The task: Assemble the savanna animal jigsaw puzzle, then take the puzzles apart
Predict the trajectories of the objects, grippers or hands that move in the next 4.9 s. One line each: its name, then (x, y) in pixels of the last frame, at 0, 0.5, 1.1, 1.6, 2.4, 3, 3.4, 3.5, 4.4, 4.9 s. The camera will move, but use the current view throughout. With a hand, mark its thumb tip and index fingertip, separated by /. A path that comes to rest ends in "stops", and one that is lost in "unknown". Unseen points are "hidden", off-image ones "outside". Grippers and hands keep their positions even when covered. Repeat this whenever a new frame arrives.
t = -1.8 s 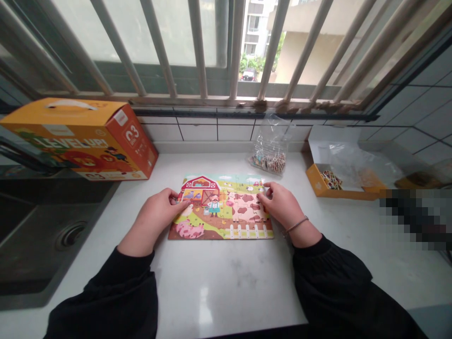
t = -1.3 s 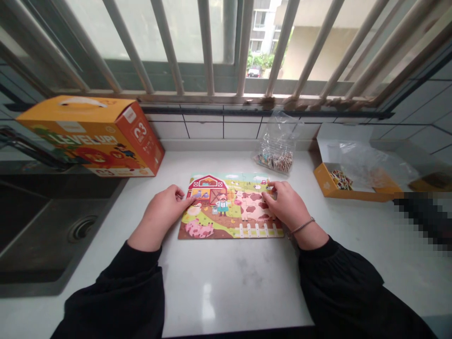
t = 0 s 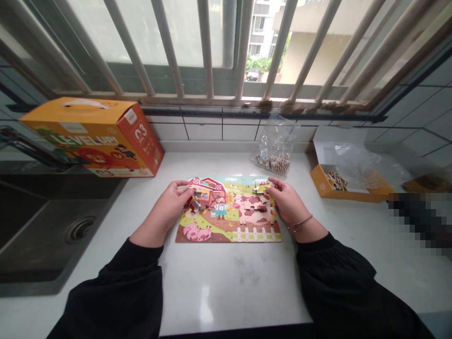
farm jigsaw puzzle: (229, 211) (226, 213) (228, 214) (228, 218) (232, 222) stops
small stack of puzzle pieces: (261, 186) (260, 186) (256, 190) (247, 200) (251, 188) (237, 203) (243, 204) (245, 201) (240, 198) (234, 203)
left hand: (196, 189)/(190, 185) (205, 195)/(199, 191) (212, 202)/(212, 193) (199, 195)/(197, 184) (200, 189)/(197, 186) (221, 218)/(219, 202) (220, 220)/(216, 204) (220, 219)/(215, 204) (225, 202)/(223, 206) (222, 207)/(226, 203)
right hand: (264, 188)/(266, 178) (261, 193)/(264, 176) (253, 189)/(255, 186) (254, 194)/(252, 191) (258, 192)/(257, 192) (244, 212)/(244, 215) (249, 195)/(255, 197) (251, 193)/(256, 194) (246, 202)/(247, 202) (244, 206)/(240, 208)

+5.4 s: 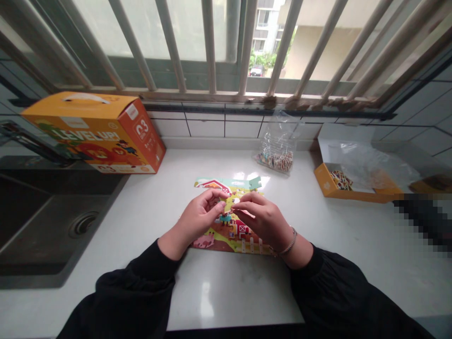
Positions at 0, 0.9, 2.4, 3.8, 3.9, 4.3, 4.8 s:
small stack of puzzle pieces: (232, 202) (241, 199) (242, 206) (251, 214) (255, 210) (271, 197) (278, 222)
left hand: (224, 202)/(227, 199) (216, 214)/(221, 210) (212, 209)/(209, 199) (237, 236)/(235, 226) (234, 231)/(233, 225) (232, 219)/(236, 211) (232, 251)/(239, 219)
right hand: (236, 211)/(232, 211) (241, 198)/(244, 199) (241, 212)/(244, 208) (249, 220)/(247, 216) unknown

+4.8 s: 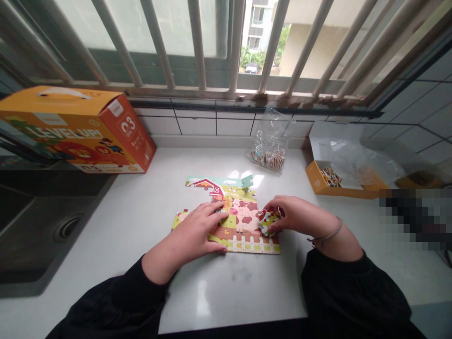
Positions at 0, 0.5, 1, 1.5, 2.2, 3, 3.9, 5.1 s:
farm jigsaw puzzle: (230, 218) (234, 226) (233, 232) (234, 233) (232, 236) (236, 238) (238, 236) (235, 246)
small stack of puzzle pieces: (269, 220) (262, 186) (252, 184) (273, 181) (273, 181) (276, 182) stops
handful of puzzle pieces: hidden hidden hidden hidden hidden (190, 193) (193, 194) (213, 201)
left hand: (223, 251)/(230, 218) (229, 269)/(236, 232) (224, 225)/(225, 212) (196, 205)/(187, 195) (198, 204)/(191, 195) (198, 190)/(192, 188) (201, 192)/(197, 190) (218, 199)/(220, 197)
right hand: (269, 230)/(263, 214) (252, 195)/(254, 180) (245, 184)/(252, 183) (263, 176)/(270, 176) (269, 174)/(270, 169) (246, 190)/(247, 192) (249, 184)/(254, 190) (233, 199)/(239, 198)

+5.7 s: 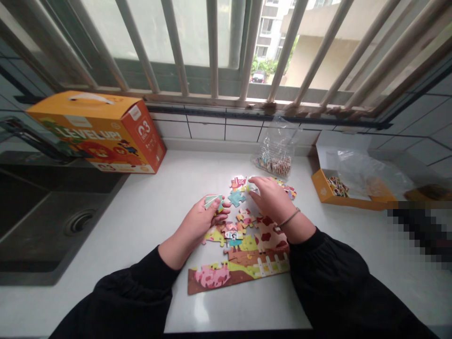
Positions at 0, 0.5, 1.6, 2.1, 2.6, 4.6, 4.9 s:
empty clear plastic bag: (365, 174) (365, 174) (365, 174) (365, 174) (365, 174) (368, 172) (358, 168)
handful of puzzle pieces: (214, 202) (210, 205) (208, 205) (207, 207) (209, 208) hidden (210, 211)
left hand: (223, 199)/(222, 201) (212, 193)/(219, 195) (216, 199)/(217, 199) (206, 189)/(216, 200) (211, 192)/(220, 198) unknown
right hand: (250, 192)/(246, 186) (256, 188)/(254, 174) (241, 194)/(240, 182) (236, 202)/(240, 195) (213, 208)/(212, 209) (386, 186)/(389, 186) (374, 182)/(370, 182)

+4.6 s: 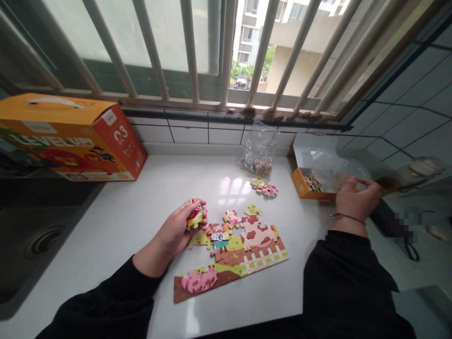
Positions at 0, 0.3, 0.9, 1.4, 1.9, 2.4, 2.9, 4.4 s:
empty clear plastic bag: (335, 169) (328, 166) (207, 176) (203, 191) (210, 185) (212, 186) (208, 189) (204, 194)
handful of puzzle pieces: hidden (195, 215) (181, 207) (165, 198) (174, 192) (175, 188) (168, 198) (149, 187)
right hand: (352, 181)/(354, 180) (342, 178)/(339, 178) (223, 223)/(214, 202) (222, 225)/(219, 228) (226, 209)/(230, 199) (229, 204)/(231, 209) (229, 204)/(230, 208) (258, 186)/(249, 192)

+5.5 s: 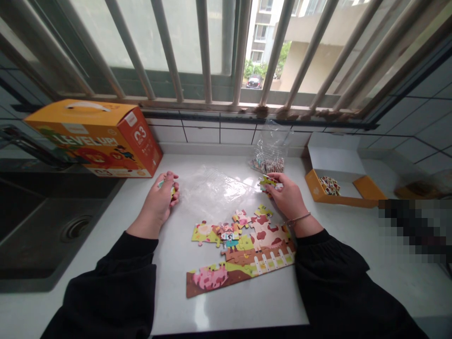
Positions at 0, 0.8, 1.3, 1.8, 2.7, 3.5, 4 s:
small stack of puzzle pieces: (272, 184) (273, 191) (272, 195) (270, 192) (232, 236) (256, 244) (271, 220)
handful of puzzle pieces: (169, 188) (170, 189) (174, 190) (179, 189) (223, 234) (253, 243) (270, 220)
left hand: (175, 170)/(176, 178) (175, 169)/(176, 178) (172, 170)/(180, 177) (174, 172)/(184, 177) (222, 213)/(246, 233) (251, 256)/(259, 222) (239, 232)/(241, 218)
right hand: (265, 183)/(267, 177) (271, 192)/(279, 187) (268, 197)/(274, 192) (265, 199)/(271, 185) (223, 246)/(225, 229) (255, 252)/(250, 229) (267, 230)/(266, 218)

